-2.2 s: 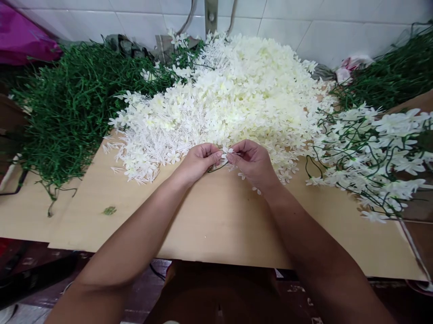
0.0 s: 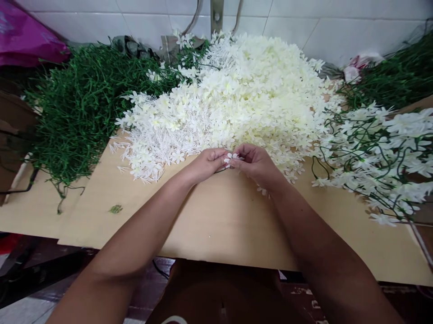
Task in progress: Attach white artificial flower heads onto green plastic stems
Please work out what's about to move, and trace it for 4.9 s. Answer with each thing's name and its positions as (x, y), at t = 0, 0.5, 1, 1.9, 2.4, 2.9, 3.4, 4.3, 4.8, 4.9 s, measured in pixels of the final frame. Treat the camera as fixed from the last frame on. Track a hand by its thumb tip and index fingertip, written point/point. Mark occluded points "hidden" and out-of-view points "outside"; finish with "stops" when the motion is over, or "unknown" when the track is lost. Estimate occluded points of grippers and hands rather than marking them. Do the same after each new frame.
green sprig with white flowers: (230, 159) (234, 159) (233, 160) (234, 157) (232, 158) (362, 114) hidden hidden hidden hidden
left hand: (240, 154)/(224, 167) (241, 155)/(230, 165) (239, 155)/(227, 166) (238, 152)/(227, 165) (240, 151)/(225, 164) (222, 136)/(225, 153) (226, 136)/(226, 153) (244, 181)/(248, 174) (248, 164)/(240, 163) (248, 164)/(240, 160)
right hand: (226, 166)/(234, 159) (231, 161)/(238, 158) (228, 163)/(237, 160) (233, 158)/(238, 156) (228, 156)/(237, 157) (319, 127)/(336, 120) unknown

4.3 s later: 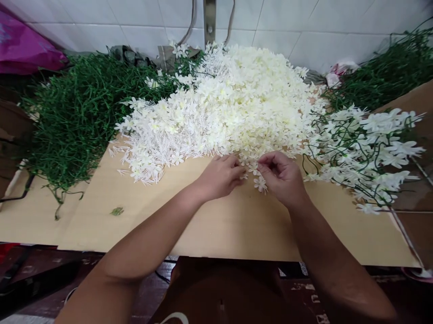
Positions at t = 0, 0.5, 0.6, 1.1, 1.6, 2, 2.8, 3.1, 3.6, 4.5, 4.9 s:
white flower head: hidden (242, 162) (240, 163) (242, 163) (243, 162) (242, 164) (247, 168) (248, 166) (247, 166) (251, 169) (253, 167)
forked green plastic stem: hidden hidden hidden hidden hidden hidden hidden hidden hidden (171, 71) (213, 142)
bent green plastic stem: hidden hidden hidden hidden hidden hidden hidden hidden hidden (182, 119) (220, 154)
left hand: (241, 179)/(244, 173) (244, 162)/(237, 161) (244, 161)/(236, 159) (246, 159)/(237, 162) (247, 161)/(235, 164) (241, 161)/(237, 159) (254, 164)/(244, 167) (210, 125)/(209, 126) (173, 73)/(174, 79) (172, 54)/(178, 66) (229, 130)/(223, 142)
right hand: (256, 166)/(258, 164) (249, 165)/(251, 162) (248, 165)/(249, 162) (244, 168)/(245, 167) (243, 168)/(244, 169) (240, 167)/(245, 168) (245, 170)/(250, 167) (246, 169)/(251, 171) (247, 170)/(251, 172) (250, 172)/(254, 173) (252, 171)/(255, 170)

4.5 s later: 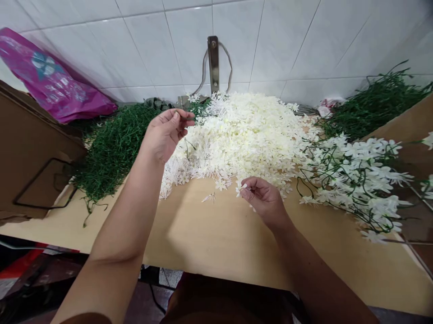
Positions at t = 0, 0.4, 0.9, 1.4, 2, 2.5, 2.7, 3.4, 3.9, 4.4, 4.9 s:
white flower head: (240, 188) (241, 187) (236, 190) (234, 192) (234, 194) (234, 197) (234, 197) (232, 192) (230, 192) (231, 192) (232, 189)
forked green plastic stem: (181, 121) (209, 166) (224, 208) (225, 211) (225, 212) (226, 212) (226, 212) (223, 209) (222, 207) (224, 205) (227, 203)
bent green plastic stem: (189, 148) (219, 175) (181, 189) stops
left hand: (183, 111)/(186, 118) (220, 158)/(218, 166) (236, 193)/(232, 203) (234, 194)/(229, 204) (231, 197)/(229, 205) (231, 197)/(228, 206) (227, 200)/(227, 207) (234, 195)/(233, 203) (233, 194)/(234, 204) (231, 193)/(228, 202) (230, 191)/(224, 199)
right hand: (238, 191)/(244, 192) (239, 189)/(244, 189) (237, 191)/(241, 194) (232, 193)/(239, 194) (229, 196)/(239, 195) (229, 197)/(238, 197) (231, 197)/(238, 198) (231, 192)/(235, 195) stops

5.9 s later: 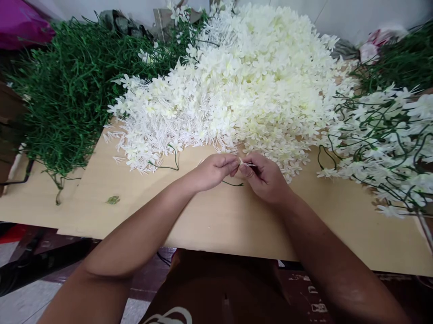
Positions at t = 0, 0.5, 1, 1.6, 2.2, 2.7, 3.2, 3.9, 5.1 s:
white flower head: (242, 164) (242, 163) (239, 161) (231, 185) (222, 210) stops
forked green plastic stem: (231, 183) (234, 179) (234, 179) (218, 190) (199, 204) stops
white flower head: hidden hidden hidden hidden hidden hidden hidden (230, 143) (231, 152)
left hand: (242, 163)/(231, 175) (240, 162)/(229, 173) (238, 164)/(230, 173) (243, 165)/(247, 170) (227, 163)/(227, 168) (180, 139)/(178, 144) (216, 149)/(218, 149) (229, 145)/(223, 143) (235, 151)/(230, 146)
right hand: (239, 166)/(237, 173) (238, 163)/(242, 173) (234, 163)/(238, 173) (262, 157)/(268, 174) (238, 155)/(231, 155) (246, 149)/(245, 147) (245, 146)/(242, 147) (239, 146)/(241, 147) (232, 154)/(235, 157)

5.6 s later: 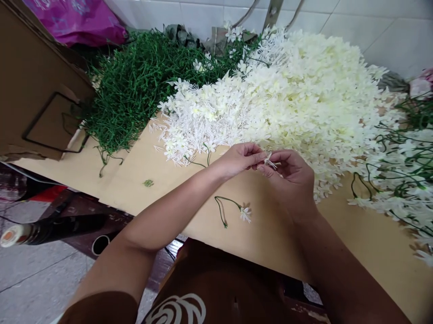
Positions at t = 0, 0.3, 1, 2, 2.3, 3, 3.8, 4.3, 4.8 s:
white flower head: (245, 214) (245, 214) (245, 214) (255, 187) (262, 180) (263, 179) (262, 185) stops
forked green plastic stem: (224, 204) (224, 204) (224, 204) (242, 182) (252, 176) (251, 176) (250, 180) stops
white flower head: (269, 160) (271, 159) (292, 157) (273, 162) (278, 159) (273, 158) (270, 158) (268, 161) (264, 166)
left hand: (274, 155)/(263, 158) (271, 156)/(265, 160) (249, 145)/(249, 151) (252, 175)/(245, 176) (268, 164)/(256, 165) (268, 160)/(258, 166) (268, 162)/(260, 171) (270, 164)/(258, 174) (270, 165)/(252, 176)
right hand: (260, 165)/(269, 161) (267, 162)/(272, 160) (286, 159)/(293, 158) (271, 165)/(274, 166) (274, 160)/(274, 162) (272, 160)/(273, 162) (270, 162)/(272, 165) (267, 165)/(272, 169) (262, 168)/(268, 172)

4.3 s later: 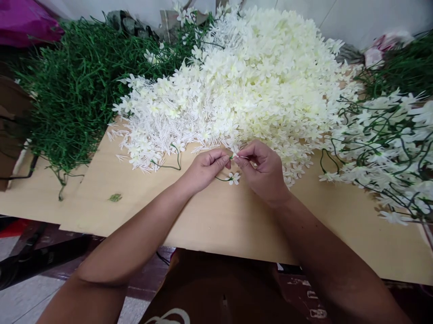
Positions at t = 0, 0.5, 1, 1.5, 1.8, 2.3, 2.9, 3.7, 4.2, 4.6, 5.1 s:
white flower head: (235, 154) (232, 159) (229, 158) (232, 155) (234, 156) (235, 156) (230, 162) (231, 159) (230, 158) (229, 160) (233, 163)
left hand: (236, 156)/(229, 169) (235, 157)/(222, 171) (233, 154)/(220, 168) (237, 155)/(224, 169) (237, 155)/(223, 171) (236, 156)/(221, 172) (235, 160)/(218, 175) (234, 157)/(218, 171) (234, 157)/(221, 170) stops
right hand: (235, 157)/(240, 161) (230, 162)/(237, 165) (228, 162)/(233, 165) (229, 161)/(233, 150) (229, 161)/(236, 160) (228, 161)/(240, 168) (218, 165)/(236, 172) (233, 163)/(231, 162) (230, 163)/(233, 164) (234, 158)/(231, 162) (227, 167)/(235, 165)

